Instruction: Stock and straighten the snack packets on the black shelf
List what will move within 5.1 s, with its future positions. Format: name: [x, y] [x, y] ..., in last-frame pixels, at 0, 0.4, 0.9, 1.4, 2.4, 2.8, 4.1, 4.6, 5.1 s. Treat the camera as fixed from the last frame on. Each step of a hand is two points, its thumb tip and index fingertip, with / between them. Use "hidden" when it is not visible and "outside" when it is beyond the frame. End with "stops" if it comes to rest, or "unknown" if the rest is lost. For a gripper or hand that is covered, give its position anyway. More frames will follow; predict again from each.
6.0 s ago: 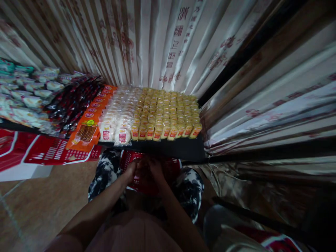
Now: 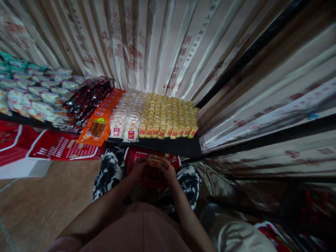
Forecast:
yellow snack packet with red label: [154, 161] [157, 158] [175, 145] [200, 114] [200, 112] stops
left hand: [150, 162]/[149, 160] [156, 159]/[152, 155] [172, 141]/[169, 137] [200, 113]/[201, 109] [202, 113]/[201, 115] [203, 113]/[203, 112] unknown

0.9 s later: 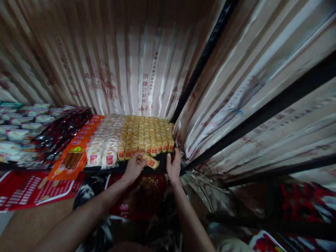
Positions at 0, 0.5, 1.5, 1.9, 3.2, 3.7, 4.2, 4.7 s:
yellow snack packet with red label: [151, 162] [171, 129] stops
left hand: [146, 159]/[144, 156] [170, 129]/[170, 124] [174, 127]/[175, 129] [175, 127]/[176, 126] unknown
right hand: [170, 155]/[174, 148] [167, 148]/[173, 142] [168, 148]/[173, 142] [167, 148]/[174, 142] [131, 188]/[130, 189] [125, 194]/[127, 196] unknown

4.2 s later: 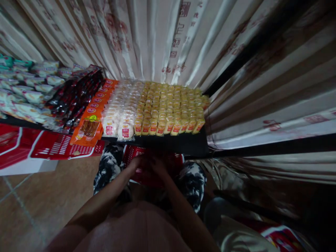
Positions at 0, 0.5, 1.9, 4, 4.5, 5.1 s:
yellow snack packet with red label: hidden [149, 160] [195, 118] [208, 108] stops
left hand: [147, 157]/[147, 159] [147, 157]/[148, 157] [194, 120]/[197, 111] [166, 165]/[172, 167] unknown

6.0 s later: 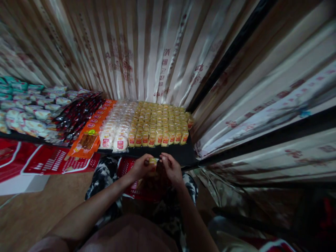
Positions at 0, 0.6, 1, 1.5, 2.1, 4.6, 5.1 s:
yellow snack packet with red label: [153, 162] [174, 139] [193, 120] [192, 123] [192, 122] [191, 126] [191, 126]
left hand: [153, 165]/[154, 160] [173, 139]/[172, 134] [192, 120]/[194, 115] [194, 124]/[195, 122] [192, 121]/[193, 121] unknown
right hand: [163, 157]/[161, 154] [185, 142]/[192, 136] [181, 141]/[189, 134] stops

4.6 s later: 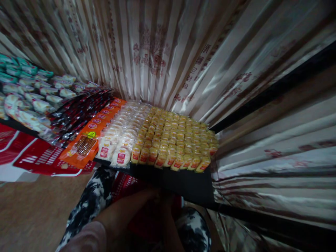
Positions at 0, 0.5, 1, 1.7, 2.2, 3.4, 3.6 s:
yellow snack packet with red label: hidden hidden [155, 195] [168, 201] [169, 192] [219, 152] [216, 155]

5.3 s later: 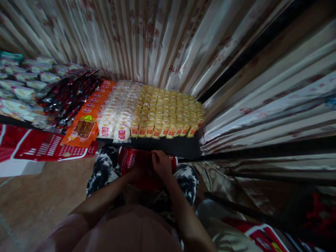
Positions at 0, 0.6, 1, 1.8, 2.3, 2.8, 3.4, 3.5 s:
yellow snack packet with red label: hidden hidden hidden [155, 160] [163, 158] [190, 128] [205, 124] [204, 125]
left hand: [150, 167]/[151, 168] [150, 168]/[151, 166] [150, 167]/[151, 165] [152, 167]/[150, 164] [164, 156]/[164, 151] [188, 127]/[187, 121] [206, 125]/[207, 121] [206, 125]/[206, 122]

